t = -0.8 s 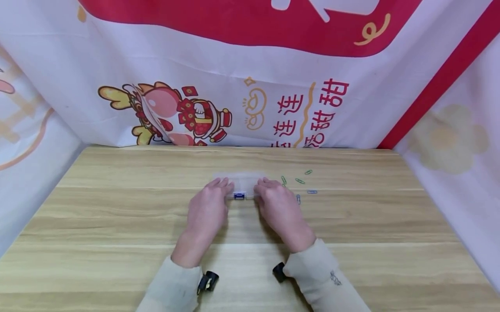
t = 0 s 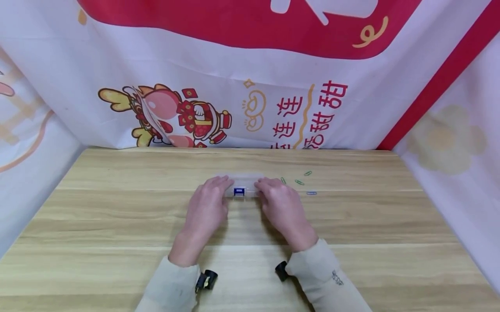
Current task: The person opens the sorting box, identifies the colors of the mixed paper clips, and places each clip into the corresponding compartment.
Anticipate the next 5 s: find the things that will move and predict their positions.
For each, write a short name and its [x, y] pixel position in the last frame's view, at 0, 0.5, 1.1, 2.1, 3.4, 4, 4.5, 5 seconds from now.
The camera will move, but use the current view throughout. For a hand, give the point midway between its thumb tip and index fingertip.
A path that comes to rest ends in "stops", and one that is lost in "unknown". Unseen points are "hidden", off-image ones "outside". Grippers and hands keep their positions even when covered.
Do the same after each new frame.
right hand: [253, 188] [250, 187] [251, 189] [249, 190] [246, 189] stops

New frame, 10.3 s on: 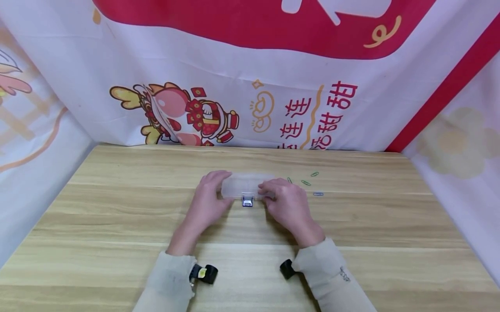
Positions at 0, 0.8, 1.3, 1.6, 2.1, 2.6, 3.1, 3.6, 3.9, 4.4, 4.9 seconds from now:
right hand: [257, 194] [258, 194] [259, 196] [259, 190] [272, 170] [273, 167] [273, 169] [271, 170] [271, 170] [270, 169] [267, 174]

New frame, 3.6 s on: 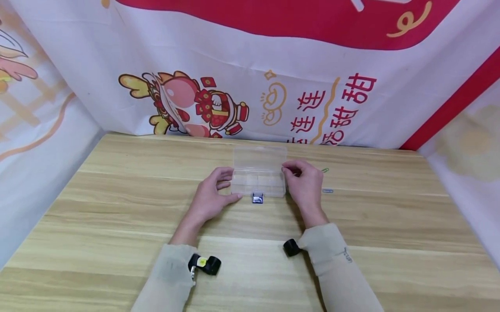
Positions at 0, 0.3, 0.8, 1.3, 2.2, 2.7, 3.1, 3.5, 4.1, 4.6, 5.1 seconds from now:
right hand: [280, 165] [280, 165] [279, 164] [277, 170] [277, 169] [277, 169] [277, 169] [288, 172] [302, 188] stops

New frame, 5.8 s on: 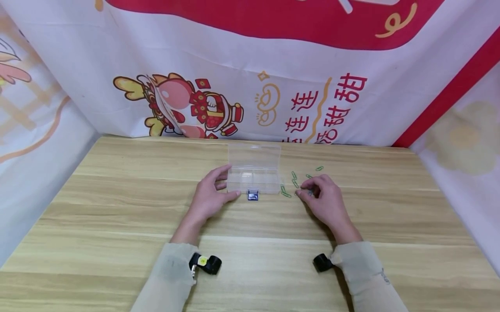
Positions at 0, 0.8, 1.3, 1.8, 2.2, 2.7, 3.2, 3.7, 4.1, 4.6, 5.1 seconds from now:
green paper clip: [297, 194] [297, 194] [297, 194] [297, 194] [296, 193] [296, 191] [296, 184] [285, 181] [277, 183] [276, 180] [275, 173]
right hand: [296, 189] [297, 191] [297, 190] [298, 192] [298, 192] [296, 189] [297, 184] [286, 182] [277, 183] [278, 180] [275, 172]

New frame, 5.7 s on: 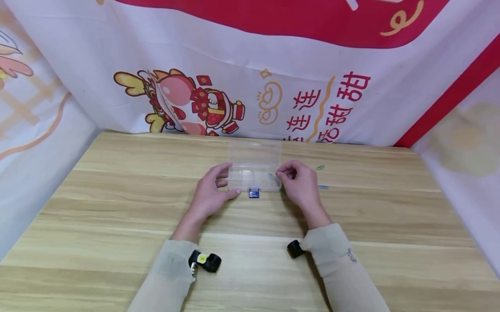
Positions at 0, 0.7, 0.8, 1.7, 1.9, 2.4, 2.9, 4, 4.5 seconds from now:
right hand: [275, 172] [271, 173] [271, 174] [298, 187] [293, 190] [287, 195] [288, 194] [285, 194] [288, 190]

